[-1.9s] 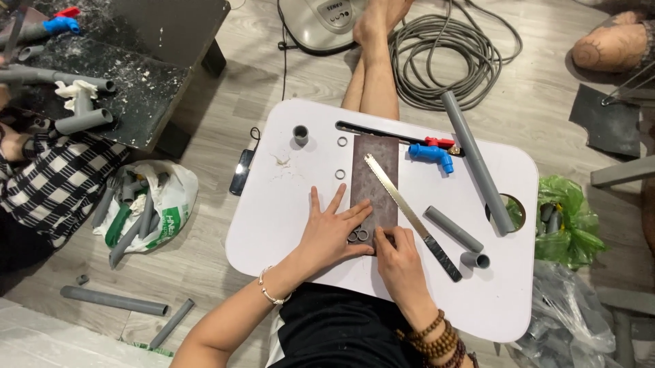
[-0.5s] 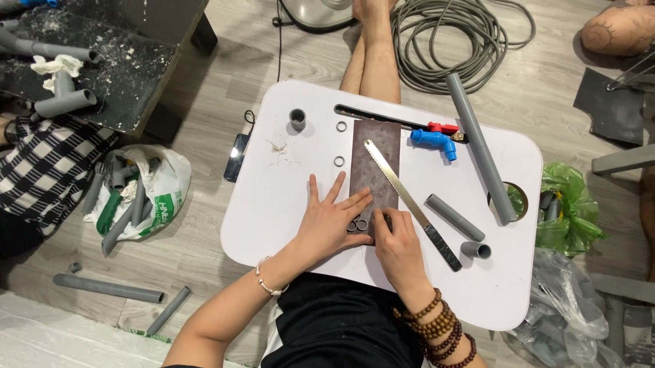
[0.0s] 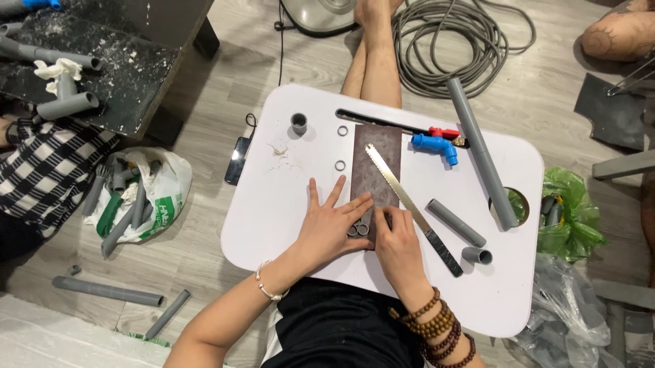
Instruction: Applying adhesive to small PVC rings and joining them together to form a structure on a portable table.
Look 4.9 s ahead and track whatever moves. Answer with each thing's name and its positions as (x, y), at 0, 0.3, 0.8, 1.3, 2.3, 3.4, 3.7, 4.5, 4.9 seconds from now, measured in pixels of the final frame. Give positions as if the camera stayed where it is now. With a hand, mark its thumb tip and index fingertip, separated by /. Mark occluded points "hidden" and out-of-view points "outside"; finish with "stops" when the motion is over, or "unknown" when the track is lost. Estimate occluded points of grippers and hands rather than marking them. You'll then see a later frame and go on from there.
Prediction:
cluster of joined gray PVC rings: (358, 229) (358, 229) (358, 229) (358, 229) (358, 229) (358, 229) (358, 229) (359, 238) (378, 240)
small gray PVC ring: hidden hidden hidden hidden hidden hidden (365, 223) (408, 264) (407, 269)
left hand: (372, 248)/(370, 199) (372, 249)/(370, 199) (368, 243)/(369, 202) (367, 243)/(368, 201) (368, 249)/(368, 201) (364, 258)/(364, 211) (362, 263)/(359, 214) (360, 249)/(365, 236) (383, 266)/(386, 248)
right hand: (379, 233)/(377, 207) (379, 244)/(377, 218) (374, 224)/(375, 205) (379, 225)/(373, 210) (375, 246)/(374, 222) (373, 242)/(367, 231) (369, 223)/(365, 215) (414, 272)/(415, 247) (412, 275)/(410, 266)

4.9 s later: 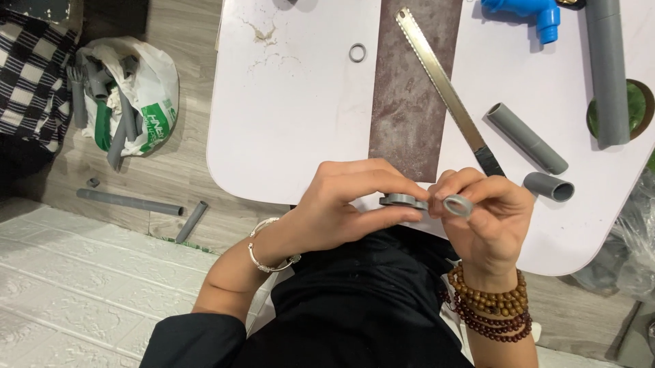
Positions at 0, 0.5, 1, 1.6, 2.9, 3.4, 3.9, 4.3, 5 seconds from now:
cluster of joined gray PVC rings: (402, 201) (400, 205) (408, 222) (404, 218) (375, 132) (368, 124) (382, 125) (383, 137) (375, 133)
small gray PVC ring: (457, 205) (438, 208) (435, 220) (431, 222) (394, 146) (386, 130) (403, 130) (404, 131) (392, 135)
left hand: (415, 216)/(422, 196) (409, 226)/(424, 188) (411, 234)/(423, 216) (408, 229)/(415, 207) (382, 145)/(383, 116) (375, 137)/(375, 108) (391, 139)/(392, 117) (395, 144)/(402, 119) (396, 169)/(408, 130)
right hand: (463, 217)/(464, 201) (436, 222)/(466, 194) (428, 224)/(457, 212) (436, 230)/(449, 215) (456, 216)/(459, 190) (654, 339)/(642, 326) (536, 250)/(559, 245) (551, 254)/(557, 246) (647, 297)/outside

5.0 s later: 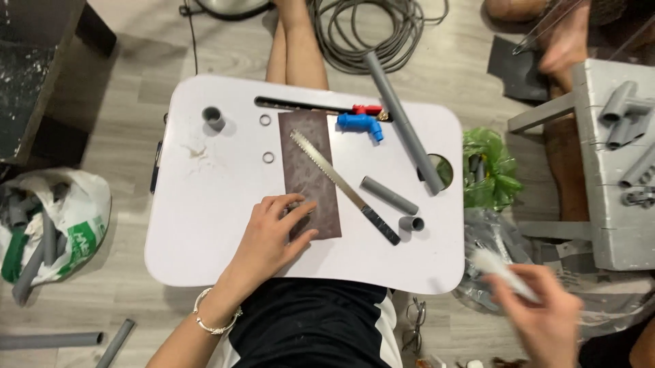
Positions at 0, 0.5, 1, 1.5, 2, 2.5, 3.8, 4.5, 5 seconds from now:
white glue tube: (508, 276) (338, 258) (316, 266) (321, 272) (317, 315) (316, 283) (307, 274) (314, 299) (313, 278)
small white conical glue cap: hidden (310, 252) hidden hidden hidden hidden (283, 261) (286, 264) (289, 267)
left hand: (313, 234)/(315, 205) (318, 272)/(322, 242) (319, 281)/(319, 253) (318, 282)/(321, 269) (316, 317)/(324, 314) (316, 297)/(317, 281) (305, 271)/(298, 267) (303, 294)/(313, 286) (304, 283)/(303, 269)
right hand: (495, 287)/(506, 270) (329, 269)/(330, 249) (314, 282)/(312, 264) (319, 287)/(311, 279) (321, 323)/(321, 331) (312, 300)/(301, 286) (310, 275)/(314, 265) (319, 308)/(307, 301) (313, 293)/(310, 288)

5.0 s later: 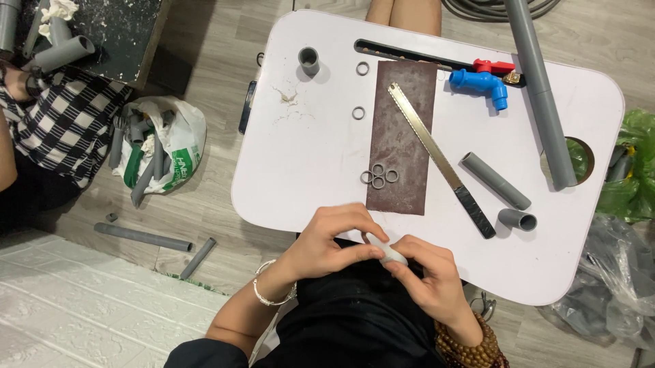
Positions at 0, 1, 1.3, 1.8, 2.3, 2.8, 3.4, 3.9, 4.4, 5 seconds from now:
cluster of joined gray PVC rings: (375, 177) (375, 177) (375, 177) (375, 177) (370, 179) (372, 187) (320, 150) (373, 178) stops
white glue tube: (389, 254) (427, 233) (426, 234) (425, 233) (432, 227) (437, 222) (439, 218) (434, 212) (416, 185) (414, 185)
small white conical glue cap: (370, 238) (344, 175) (343, 176) (336, 182) stops
left hand: (380, 257)/(382, 242) (348, 180)/(352, 169) (348, 177)/(353, 169) (356, 179)/(355, 159) (377, 193)/(375, 164) (379, 200)/(381, 169) (332, 163)/(330, 134) (381, 195)/(380, 163) (381, 192)/(378, 164) (383, 187)/(381, 161)
right hand: (385, 267)/(383, 261) (419, 237)/(419, 230) (419, 238)/(418, 231) (418, 237)/(417, 230) (424, 234)/(423, 226) (430, 227)/(432, 217) (430, 223)/(434, 214) (426, 216)/(431, 208) (416, 189)/(412, 185) (414, 191)/(412, 186)

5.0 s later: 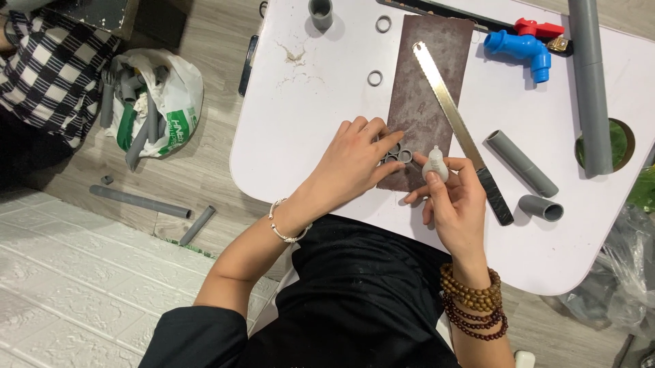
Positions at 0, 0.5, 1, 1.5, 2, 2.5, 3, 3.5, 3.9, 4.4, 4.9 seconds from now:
cluster of joined gray PVC rings: (390, 154) (394, 158) (397, 163) (402, 159) (415, 168) (417, 180) (427, 196) (427, 201) (425, 217) (419, 219) (419, 214)
small gray PVC ring: (405, 156) (406, 156) (408, 160) (419, 159) (436, 165) (440, 180) (448, 194) (450, 200) (450, 214) (443, 216) (442, 210)
white glue tube: (435, 166) (436, 166) (441, 165) (450, 170) (473, 194) (480, 212) (491, 233) (496, 239) (511, 262) (537, 262) (502, 235)
left hand: (400, 165)/(400, 137) (392, 159)/(400, 144) (396, 163)/(404, 143) (410, 166)/(419, 149) (422, 172)/(438, 143) (425, 182)/(438, 168) (431, 197)/(438, 187) (430, 200)/(435, 189) (422, 221)/(435, 209) (418, 230)/(428, 208) (419, 221)/(426, 203)
right hand: (435, 172)/(433, 166) (435, 173)/(433, 165) (438, 170)/(435, 164) (445, 173)/(445, 166) (468, 194)/(472, 185) (474, 208)/(478, 199) (483, 229)/(490, 221) (488, 235)/(493, 227) (497, 264)/(511, 240) (552, 272)/(549, 249) (516, 238)/(522, 222)

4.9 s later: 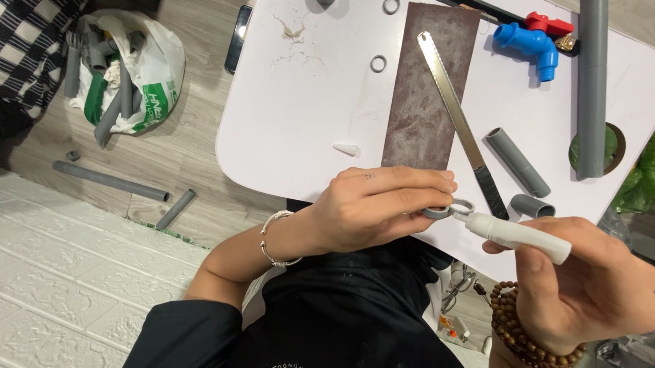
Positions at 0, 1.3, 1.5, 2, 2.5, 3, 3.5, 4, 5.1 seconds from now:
cluster of joined gray PVC rings: (436, 212) (437, 207) (436, 207) (435, 205) (434, 198) (433, 198) (438, 213) (439, 217) (433, 205)
white glue tube: (516, 235) (506, 226) (508, 226) (548, 200) (515, 189) (522, 193) (566, 219) (532, 227) (527, 226)
left hand: (433, 217)/(445, 201) (433, 214)/(444, 195) (433, 215)/(443, 195) (433, 213)/(442, 196) (431, 206)/(446, 186) (428, 206)/(444, 186) (438, 222)/(452, 202) (439, 232)/(451, 205) (433, 211)/(443, 192)
right hand: (531, 239)/(538, 222) (516, 239)/(532, 219) (515, 235)/(534, 218) (569, 205)/(556, 185) (537, 193)/(512, 179) (548, 200)/(522, 186) (599, 231)/(584, 205) (561, 238)/(539, 218) (550, 235)/(555, 214)

